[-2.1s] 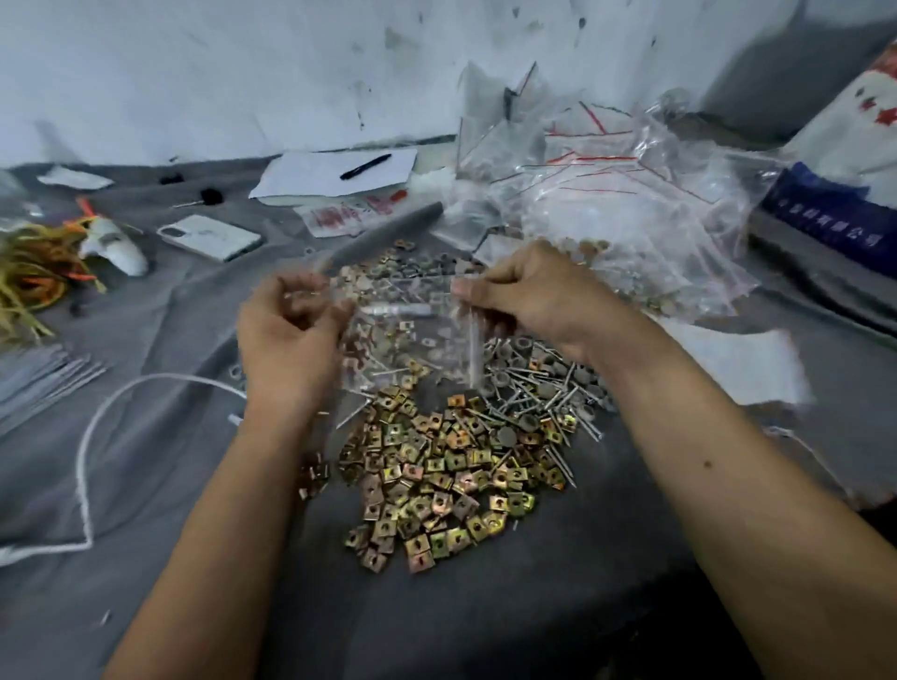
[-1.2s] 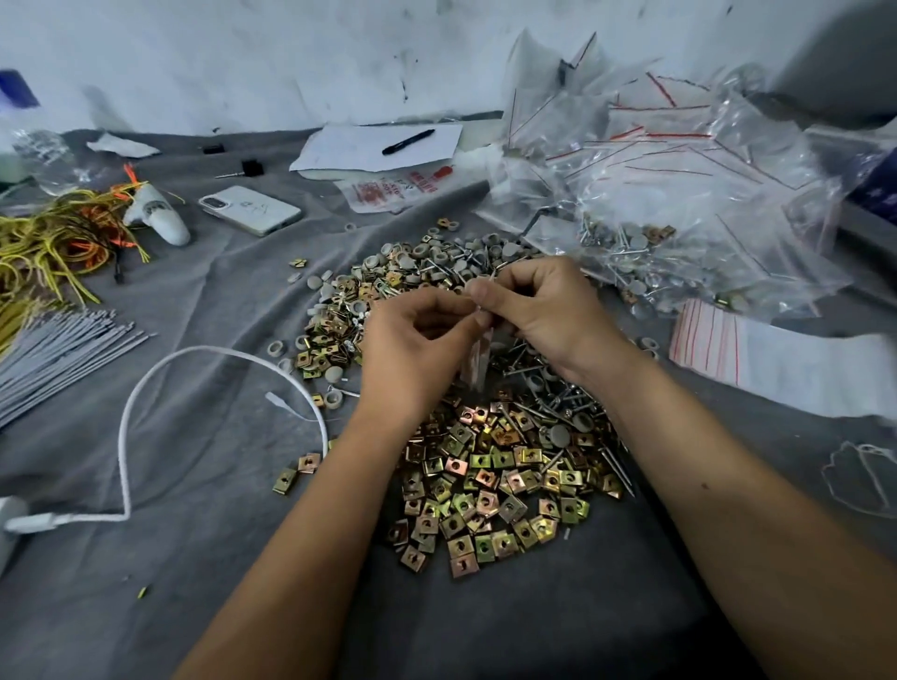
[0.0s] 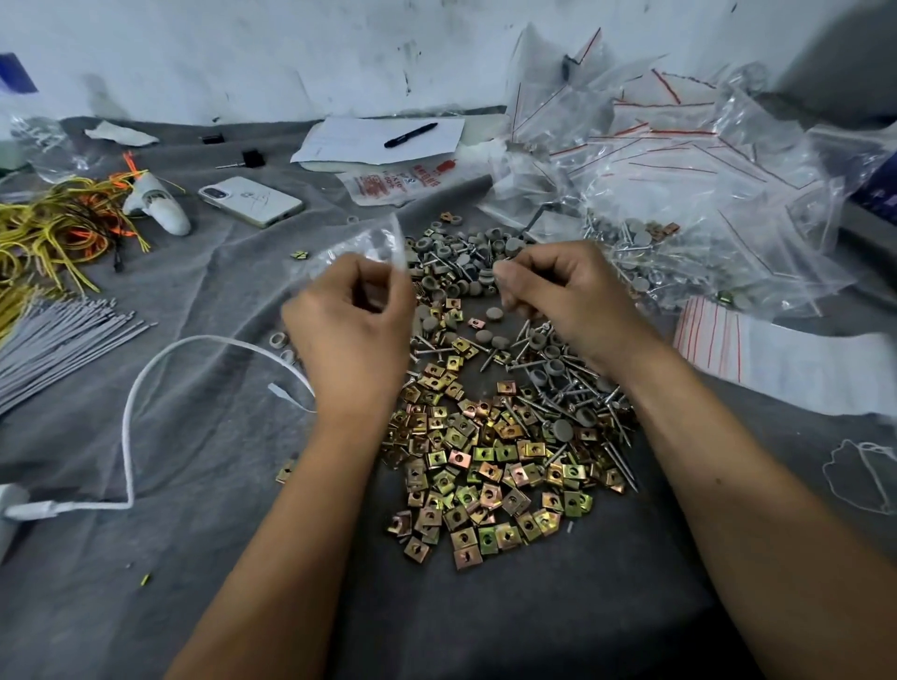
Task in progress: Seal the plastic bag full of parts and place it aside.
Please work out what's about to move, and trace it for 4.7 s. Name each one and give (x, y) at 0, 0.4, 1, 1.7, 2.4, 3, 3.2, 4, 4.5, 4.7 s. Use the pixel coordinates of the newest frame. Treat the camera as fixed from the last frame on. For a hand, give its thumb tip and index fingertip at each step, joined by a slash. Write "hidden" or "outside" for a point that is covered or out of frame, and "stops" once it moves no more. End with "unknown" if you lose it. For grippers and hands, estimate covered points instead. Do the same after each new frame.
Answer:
small clear zip bag: (362, 250) (465, 279) (445, 275) (483, 284) (466, 287) (393, 248) (387, 251) (414, 275) (413, 286) (398, 272)
left hand: (396, 271)/(407, 280) (468, 297)/(470, 311) (476, 304)/(454, 307) (415, 247)/(396, 250) (489, 289)/(449, 287) (365, 270)/(361, 277) (371, 274)/(373, 271) (429, 294)/(441, 293) (390, 282)/(404, 287) (370, 277)/(384, 286)
right hand: (496, 271)/(505, 302) (472, 283)/(473, 307) (484, 288)/(510, 298) (513, 276)/(528, 276) (471, 292)/(486, 279) (481, 312)/(491, 303) (482, 345)/(476, 328) (456, 320)/(454, 305) (479, 314)/(470, 297) (476, 332)/(466, 312)

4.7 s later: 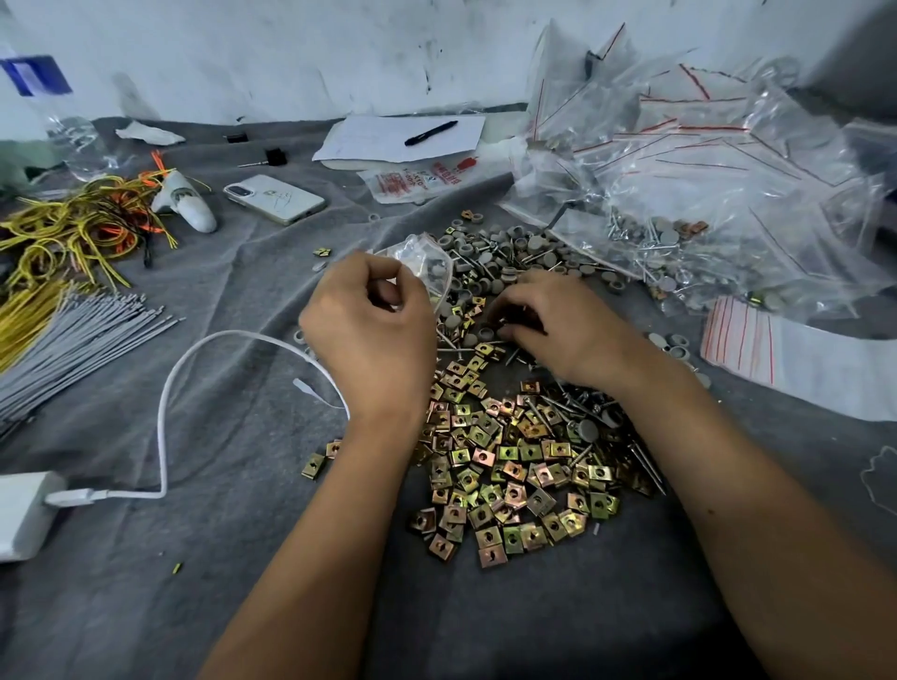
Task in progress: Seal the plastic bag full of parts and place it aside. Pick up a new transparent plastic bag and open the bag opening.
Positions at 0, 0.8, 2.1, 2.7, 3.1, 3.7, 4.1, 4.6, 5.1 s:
small clear zip bag: (423, 269) (471, 311) (447, 281) (424, 271) (473, 305) (467, 297) (456, 291) (469, 290) (463, 288)
left hand: (395, 274)/(409, 283) (448, 305)/(456, 311) (415, 278)/(424, 288) (398, 279)/(409, 285) (449, 296)/(452, 307) (436, 289)/(443, 298) (424, 283)/(430, 292) (446, 292)/(452, 300) (450, 290)/(451, 296)
right hand: (498, 330)/(488, 310) (499, 337)/(510, 322) (483, 337)/(479, 311) (488, 323)/(488, 315) (499, 302)/(497, 294) (499, 288)/(502, 276) (472, 347)/(463, 318) (490, 296)/(493, 283) (484, 317)/(479, 298)

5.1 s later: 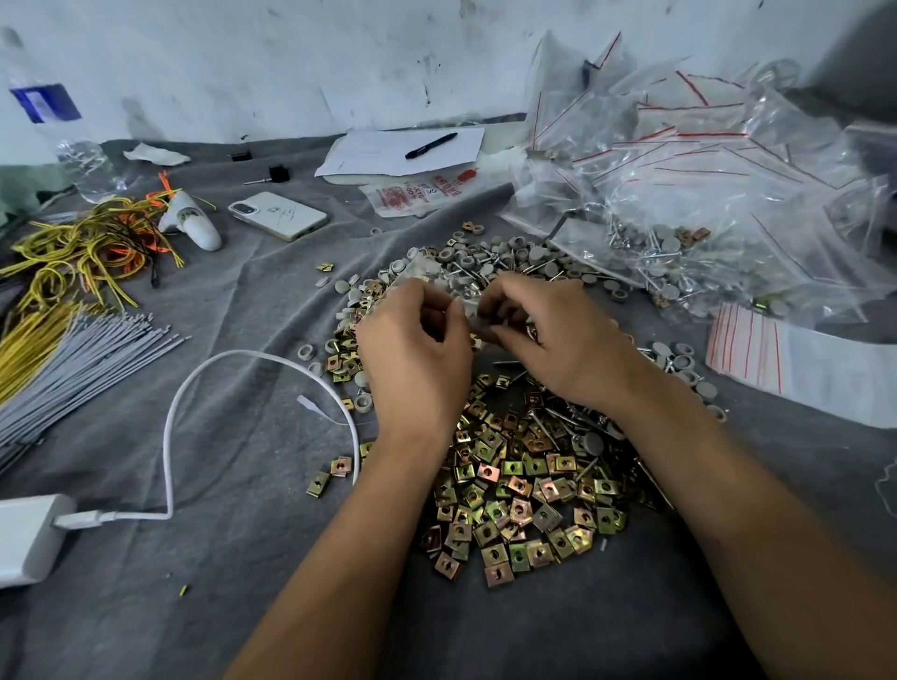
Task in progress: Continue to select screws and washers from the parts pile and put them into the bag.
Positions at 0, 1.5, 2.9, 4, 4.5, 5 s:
small clear zip bag: (464, 301) (475, 320) (478, 321) (476, 322) (449, 307) (451, 315)
left hand: (451, 304)/(452, 310) (451, 303)/(456, 312) (454, 306)/(459, 313) (447, 300)/(454, 309) (411, 289)/(417, 302) (417, 290)/(423, 304)
right hand: (486, 330)/(480, 311) (504, 304)/(502, 291) (496, 297)/(502, 281) (501, 317)/(504, 307) (491, 360)/(509, 357) (505, 295)/(511, 301)

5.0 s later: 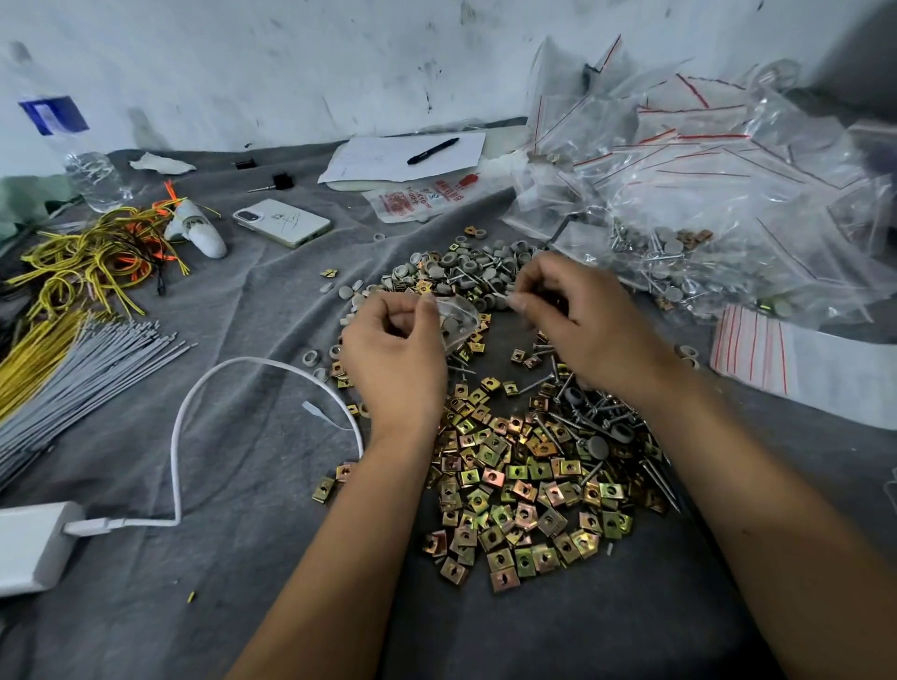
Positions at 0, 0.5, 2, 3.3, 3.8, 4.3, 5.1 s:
small clear zip bag: (454, 320) (447, 316) (476, 324) (481, 331) (470, 321) (483, 329) (479, 326)
left hand: (420, 296)/(427, 309) (433, 326)/(436, 339) (458, 308)/(463, 319) (456, 304)/(461, 316) (434, 302)/(442, 320) (451, 303)/(458, 318) (444, 303)/(453, 319)
right hand: (507, 300)/(514, 305) (486, 332)/(497, 318) (494, 335)/(488, 310) (505, 324)/(492, 304) (510, 363)/(514, 350) (501, 317)/(507, 295) (530, 383)/(534, 369)

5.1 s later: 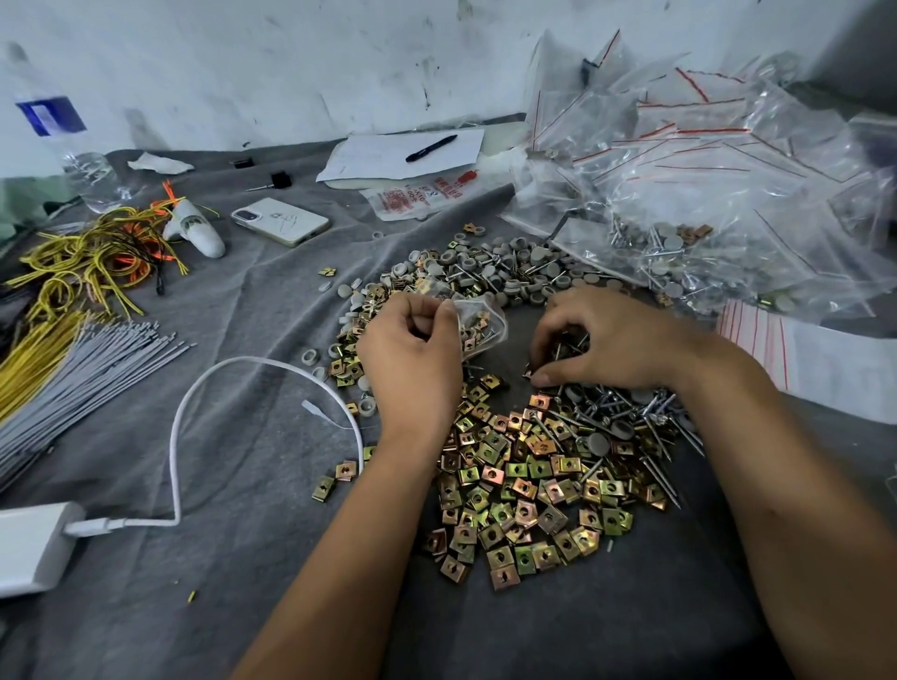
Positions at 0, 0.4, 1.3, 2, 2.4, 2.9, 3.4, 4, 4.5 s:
small clear zip bag: (478, 324) (475, 322) (442, 308) (474, 321) (463, 317) (467, 318) (482, 325) stops
left hand: (442, 301)/(451, 317) (441, 300)/(446, 318) (394, 290)/(406, 307) (435, 294)/(442, 310) (416, 292)/(427, 310) (422, 291)/(431, 307) (456, 296)/(461, 307) (446, 295)/(454, 311) (446, 295)/(454, 313)
right hand: (529, 380)/(533, 366) (507, 331)/(505, 323) (487, 342)/(479, 313) (495, 307)/(493, 288) (496, 324)/(503, 317) (515, 301)/(520, 296) (493, 319)/(499, 302) (554, 375)/(556, 357) (531, 355)/(520, 332)

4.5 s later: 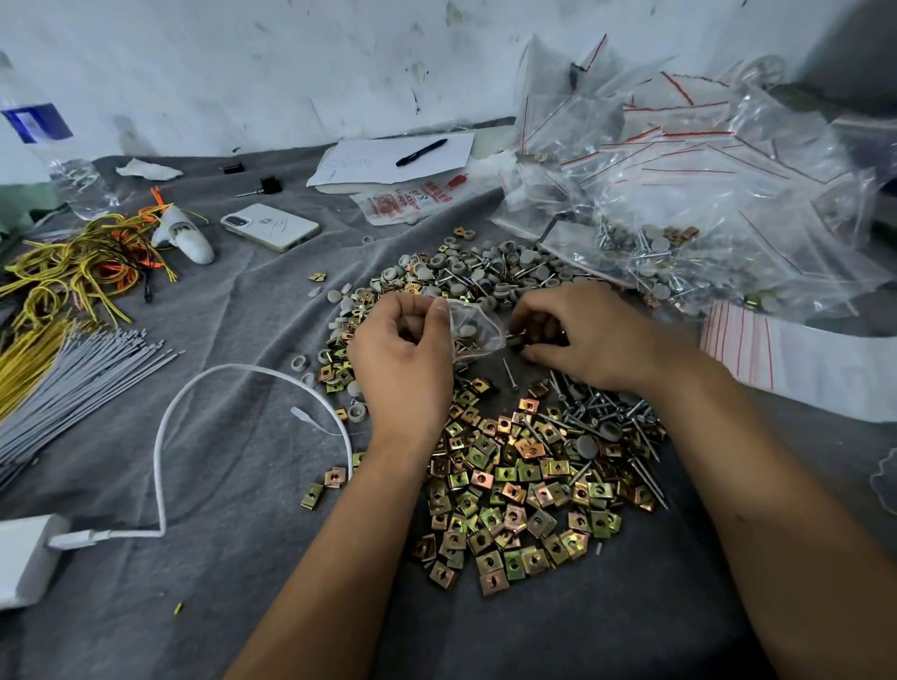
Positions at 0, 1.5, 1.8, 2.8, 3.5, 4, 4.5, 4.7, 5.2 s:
small clear zip bag: (474, 331) (494, 326) (473, 326) (444, 292) (508, 303) (533, 310) (508, 329) (496, 341) (515, 306)
left hand: (434, 300)/(442, 317) (465, 300)/(469, 312) (429, 274)/(449, 296) (379, 258)/(425, 263) (484, 315)/(498, 339) (509, 322)/(520, 344) (474, 285)/(448, 277) (482, 302)/(468, 299) (447, 301)/(465, 307)
right hand: (521, 358)/(509, 335) (520, 313)/(488, 314) (504, 319)/(500, 302) (490, 327)/(490, 327) (560, 227)/(549, 231) (575, 233)/(561, 250) (520, 268)/(510, 267) (496, 295)/(484, 294) (552, 225)/(544, 226)

